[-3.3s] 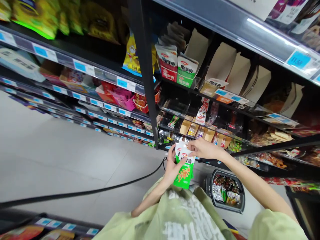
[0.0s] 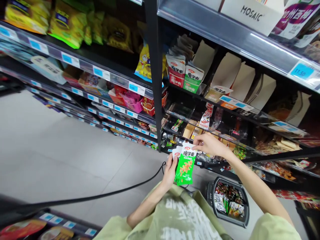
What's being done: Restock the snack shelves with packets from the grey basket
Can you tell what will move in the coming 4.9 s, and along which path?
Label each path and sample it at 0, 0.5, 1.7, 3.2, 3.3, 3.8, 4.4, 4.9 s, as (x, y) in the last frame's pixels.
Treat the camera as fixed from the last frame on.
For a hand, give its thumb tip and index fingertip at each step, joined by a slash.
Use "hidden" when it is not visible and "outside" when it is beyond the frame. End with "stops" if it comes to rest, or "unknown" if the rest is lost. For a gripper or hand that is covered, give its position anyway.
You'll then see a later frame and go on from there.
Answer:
green and white snack packet: (186, 165) (189, 149) (199, 152) hidden hidden hidden hidden hidden
green and white snack packet: (176, 162) (180, 170) (178, 172) (178, 170) (180, 168) (183, 169) (201, 133) (219, 72)
green and white snack packet: hidden hidden hidden hidden hidden (173, 158) (177, 174) (178, 173)
right hand: (191, 148)/(196, 148) (194, 138)/(194, 133) (203, 149)/(202, 146) (192, 110)/(193, 112) (186, 138)/(191, 138) (188, 158)/(186, 151) (213, 132)/(211, 134) (221, 79)/(225, 84)

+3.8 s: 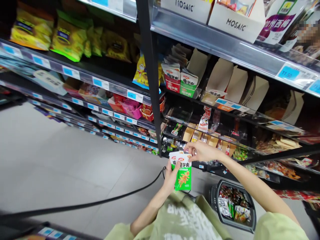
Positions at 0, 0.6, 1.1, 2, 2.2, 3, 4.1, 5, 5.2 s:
green and white snack packet: (183, 173) (199, 136) (211, 77) (200, 66) hidden hidden hidden hidden hidden
green and white snack packet: (173, 163) (178, 178) (178, 178) (177, 176) (176, 176) (180, 167) (180, 153) (197, 76) hidden
left hand: (179, 160)/(177, 155) (180, 162)/(182, 161) (181, 163)/(181, 160) unknown
right hand: (188, 161)/(185, 154) (209, 134)/(208, 136) (213, 83)/(218, 88) (203, 65)/(208, 61) unknown

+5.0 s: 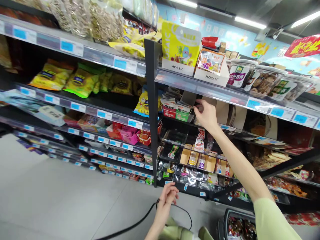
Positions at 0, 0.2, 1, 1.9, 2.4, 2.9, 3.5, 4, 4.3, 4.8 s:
bunch of white seaweed snack packets: outside outside outside outside outside outside outside outside (249, 238) (214, 228)
left hand: (176, 189)/(175, 185) (177, 191)/(177, 186) (219, 238)/(221, 238) outside outside outside outside outside (235, 226)/(231, 220) (210, 222)/(206, 217)
right hand: (194, 107)/(193, 101) (196, 129)/(192, 122) outside outside outside outside outside outside outside/(251, 238) (222, 231)/(222, 226)

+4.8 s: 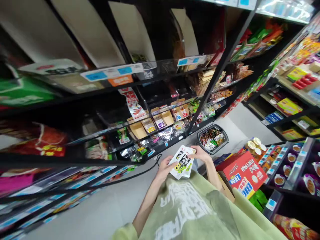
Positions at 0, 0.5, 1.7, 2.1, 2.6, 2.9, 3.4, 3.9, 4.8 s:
bunch of white seaweed snack packets: (182, 162) (167, 157) (178, 164) (178, 166) (176, 167) (179, 168) (183, 171) (178, 168) (176, 162)
left hand: (178, 162)/(176, 159) (168, 161)/(162, 157) (179, 164)/(175, 157) (180, 166)/(175, 158) (177, 165)/(173, 160) (180, 167)/(177, 162) (181, 172)/(178, 161) unknown

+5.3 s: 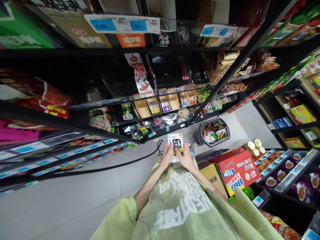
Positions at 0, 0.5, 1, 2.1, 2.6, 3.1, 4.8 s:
bunch of white seaweed snack packets: (176, 147) (173, 144) (170, 141) (162, 138) (148, 139) (150, 131) outside
right hand: (176, 149)/(179, 144) (192, 139)/(195, 133) (170, 142)/(169, 140) (159, 138)/(161, 133) (141, 136)/(146, 131) (143, 111)/(151, 117) outside

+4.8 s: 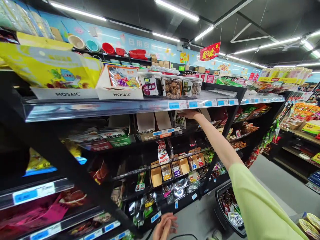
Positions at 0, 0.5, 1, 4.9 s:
right hand: (177, 112)/(176, 107) (172, 110)/(173, 105) (200, 150)/(196, 146) unknown

